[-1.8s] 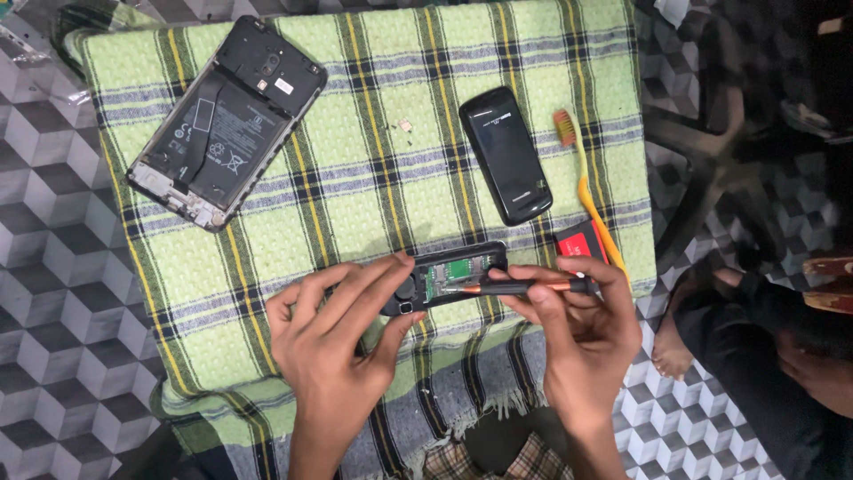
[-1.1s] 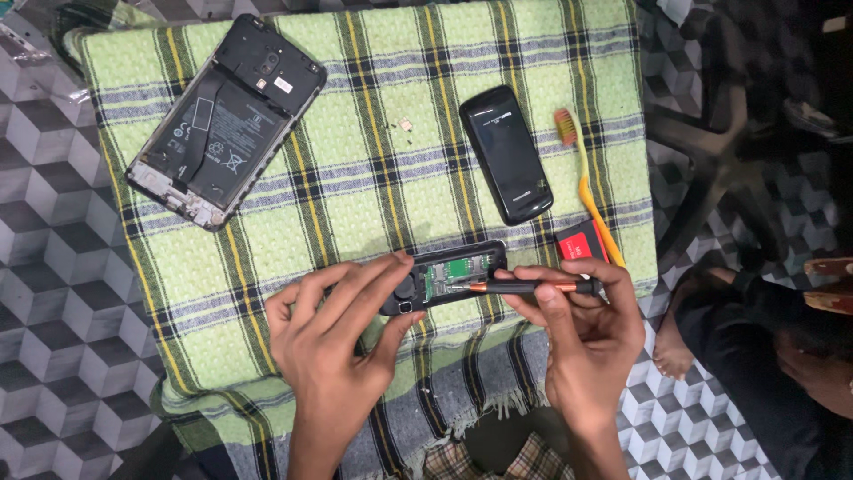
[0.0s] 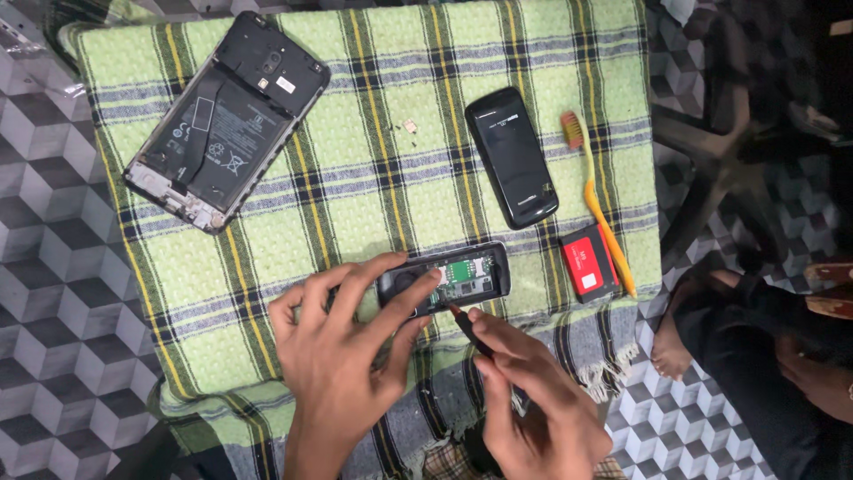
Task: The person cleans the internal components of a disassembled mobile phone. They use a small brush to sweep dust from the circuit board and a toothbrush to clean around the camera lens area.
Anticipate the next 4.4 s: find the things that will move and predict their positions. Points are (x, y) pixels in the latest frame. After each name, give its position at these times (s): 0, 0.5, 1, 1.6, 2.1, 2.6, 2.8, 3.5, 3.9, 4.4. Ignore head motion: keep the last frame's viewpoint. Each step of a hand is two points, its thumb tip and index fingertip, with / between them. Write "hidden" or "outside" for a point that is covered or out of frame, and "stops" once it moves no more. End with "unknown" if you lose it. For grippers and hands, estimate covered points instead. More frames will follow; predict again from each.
black and orange precision screwdriver: (485, 345) (599, 315) (590, 201) (614, 181) (570, 177) (562, 190) stops
tiny white chip: (409, 127) (409, 127) (409, 127) (409, 127) (409, 127) (424, 188) (429, 206) (446, 278) hidden hidden
left hand: (424, 316)/(433, 277) (423, 315)/(431, 295) (421, 317)/(438, 304) (426, 313)/(429, 281) (424, 313)/(421, 270) (423, 315)/(407, 262) (420, 315)/(403, 262) (422, 315)/(411, 265) (418, 315)/(409, 268) (417, 314)/(414, 272)
right hand: (485, 354)/(513, 346) (615, 314)/(644, 313) (594, 196)/(610, 225) (619, 168)/(631, 204) (559, 166)/(585, 174) (413, 123)/(426, 128) (418, 124)/(424, 124) (461, 296)/(456, 291) (499, 327)/(467, 286) (489, 337)/(455, 299)

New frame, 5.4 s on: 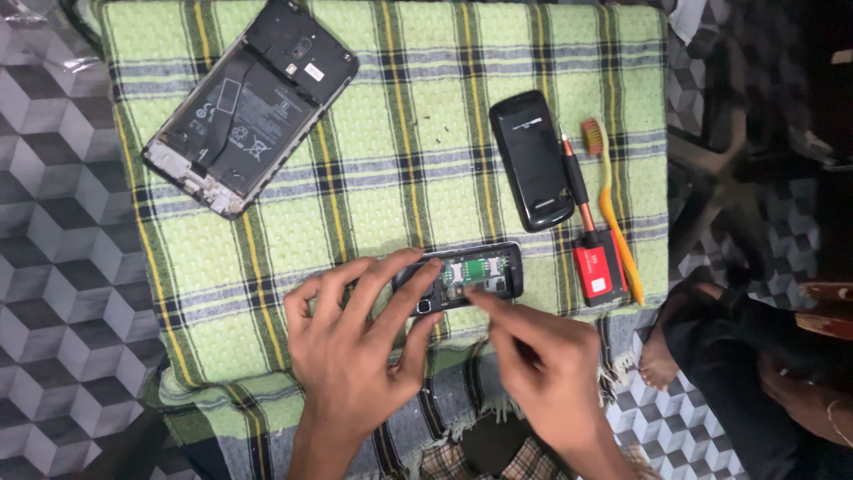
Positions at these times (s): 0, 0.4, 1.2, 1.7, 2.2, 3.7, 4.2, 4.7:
left hand: (430, 307)/(431, 265) (430, 309)/(422, 293) (436, 309)/(417, 272) (436, 311)/(418, 268) (433, 307)/(420, 270) (436, 305)/(422, 271) (438, 313)/(409, 252) (431, 317)/(408, 255)
right hand: (495, 324)/(473, 285) (491, 331)/(468, 290) (461, 325)/(464, 279) (452, 304)/(460, 279) (506, 309)/(453, 287) (523, 308)/(474, 285) (504, 319)/(470, 290) (453, 322)/(447, 290)

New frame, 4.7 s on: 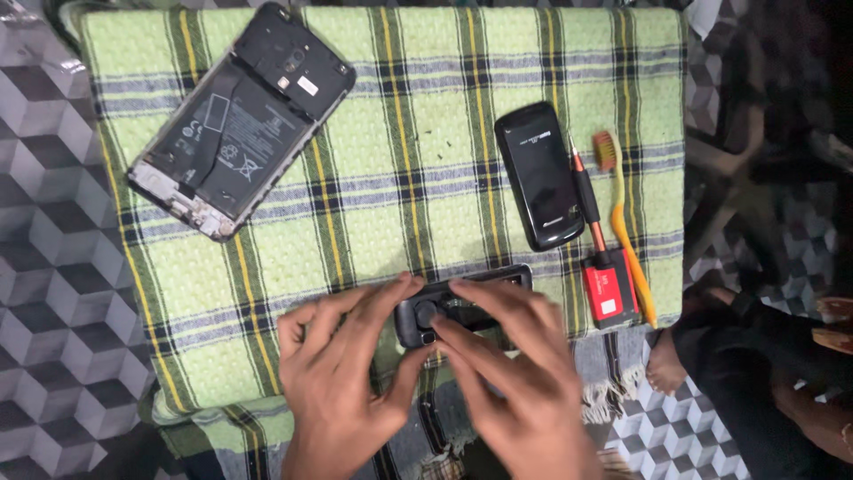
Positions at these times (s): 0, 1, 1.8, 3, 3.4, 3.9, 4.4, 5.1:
black and orange precision screwdriver: (589, 204) (589, 204) (589, 204) (549, 323) (497, 334) (517, 296) (506, 310) (512, 275)
right hand: (449, 346)/(442, 315) (443, 322)/(454, 303) (458, 318)/(458, 295) (597, 324)/(602, 314) (530, 344)/(550, 326) (573, 285)/(563, 276) (553, 311)/(564, 294) (566, 252)/(551, 243)

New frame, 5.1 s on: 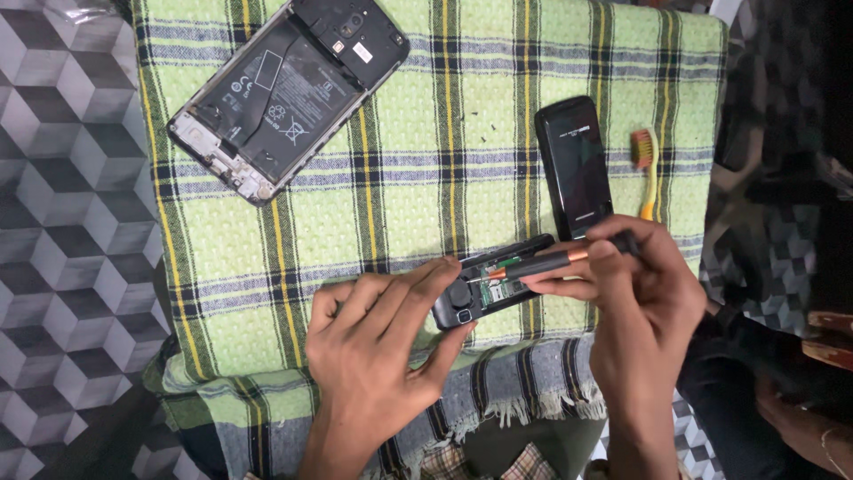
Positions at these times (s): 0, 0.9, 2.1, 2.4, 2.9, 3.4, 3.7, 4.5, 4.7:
black and orange precision screwdriver: (550, 261) (544, 277) (537, 308) (549, 295) (547, 277) (553, 286) (572, 313) (572, 309) (587, 308)
small black phone with exposed green circuit board: (494, 281) (494, 282) (495, 284) (495, 284) (499, 282) (506, 280) (522, 272) stops
small round black cap: (458, 293) (458, 293) (458, 293) (458, 293) (458, 293) hidden hidden hidden (482, 271)
left hand: (468, 320)/(447, 265) (468, 318)/(448, 266) (465, 323)/(448, 269) (467, 319)/(450, 271) (480, 334)/(454, 285) (465, 305)/(459, 300) (472, 294)/(469, 282) (465, 286)/(463, 271) (458, 278)/(459, 266)
right hand: (607, 243)/(589, 233) (596, 248)/(577, 218) (574, 311)/(601, 282) (604, 277)/(610, 250) (592, 255)/(575, 232) (605, 267)/(591, 247) (628, 309)/(632, 292) (622, 290)/(615, 282) (635, 281)/(634, 246)

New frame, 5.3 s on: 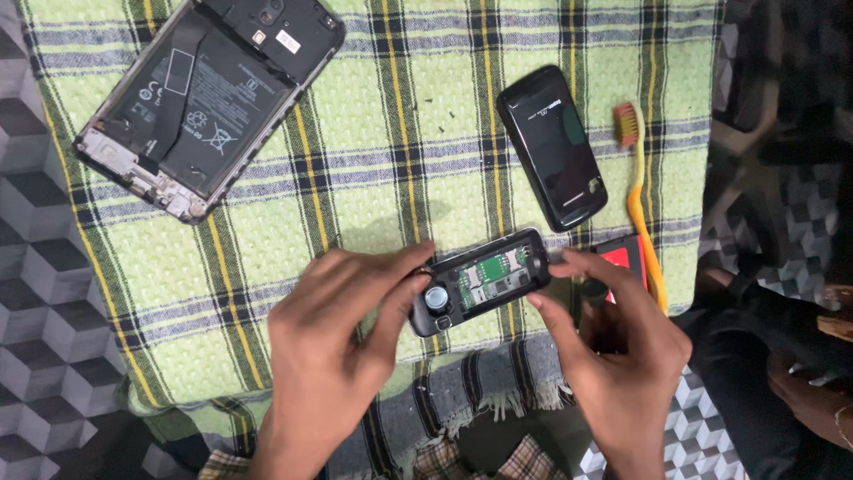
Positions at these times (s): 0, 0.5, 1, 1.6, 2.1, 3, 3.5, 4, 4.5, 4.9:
black and orange precision screwdriver: (606, 333) (615, 334) (615, 342) (615, 353) (623, 343) (612, 363) (625, 394) (547, 437) (551, 434) (551, 449)
yellow toothbrush: (636, 203) (636, 203) (629, 209) (519, 289) (532, 277) (527, 298) (542, 320) (497, 342) (498, 347) (497, 360)
left hand: (418, 287)/(424, 250) (428, 310)/(418, 255) (420, 307)/(419, 256) (415, 294)/(392, 212) (418, 292)/(360, 192) (421, 294)/(399, 209) (389, 289)/(422, 253) (409, 275)/(421, 237) (398, 276)/(422, 239) (398, 278)/(424, 245)
right hand: (542, 297)/(572, 254) (565, 296)/(595, 251) (633, 235)/(651, 215) (536, 299)/(535, 276) (566, 281)/(549, 271) (545, 311)/(546, 290) (557, 332)/(561, 321) (515, 372)/(508, 344) (512, 369)/(511, 345) (512, 390)/(508, 363)

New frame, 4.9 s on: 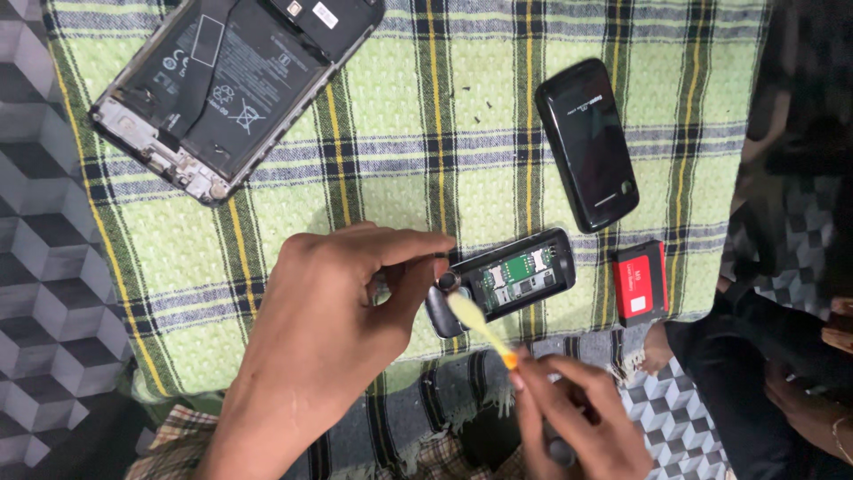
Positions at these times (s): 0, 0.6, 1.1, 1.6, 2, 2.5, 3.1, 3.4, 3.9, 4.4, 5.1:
black and orange precision screwdriver: (561, 451) (585, 437) (567, 452) (563, 454) (561, 455) (579, 461) (548, 469) (548, 467) (548, 465) hidden hidden
yellow toothbrush: (509, 359) (528, 347) (516, 359) (516, 374) (509, 357) (525, 363) (499, 373) (493, 377) (503, 372) (538, 364) (564, 334)
left hand: (421, 271)/(450, 239) (432, 273)/(448, 242) (433, 270)/(449, 238) (431, 273)/(447, 241) (432, 274)/(447, 238) (425, 276)/(446, 242) (427, 275)/(443, 233) (427, 274)/(443, 236) (427, 274)/(444, 236) (409, 270)/(438, 231) (462, 342)/(439, 257)
right hand: (522, 389)/(520, 363) (538, 373)/(542, 347) (522, 384)/(526, 356) (526, 399)/(526, 372) (520, 399)/(520, 362) (530, 394)/(529, 365) (514, 396)/(513, 370) (507, 401)/(504, 372) (515, 403)/(513, 372) (542, 388)/(542, 362) (571, 373)/(563, 346)

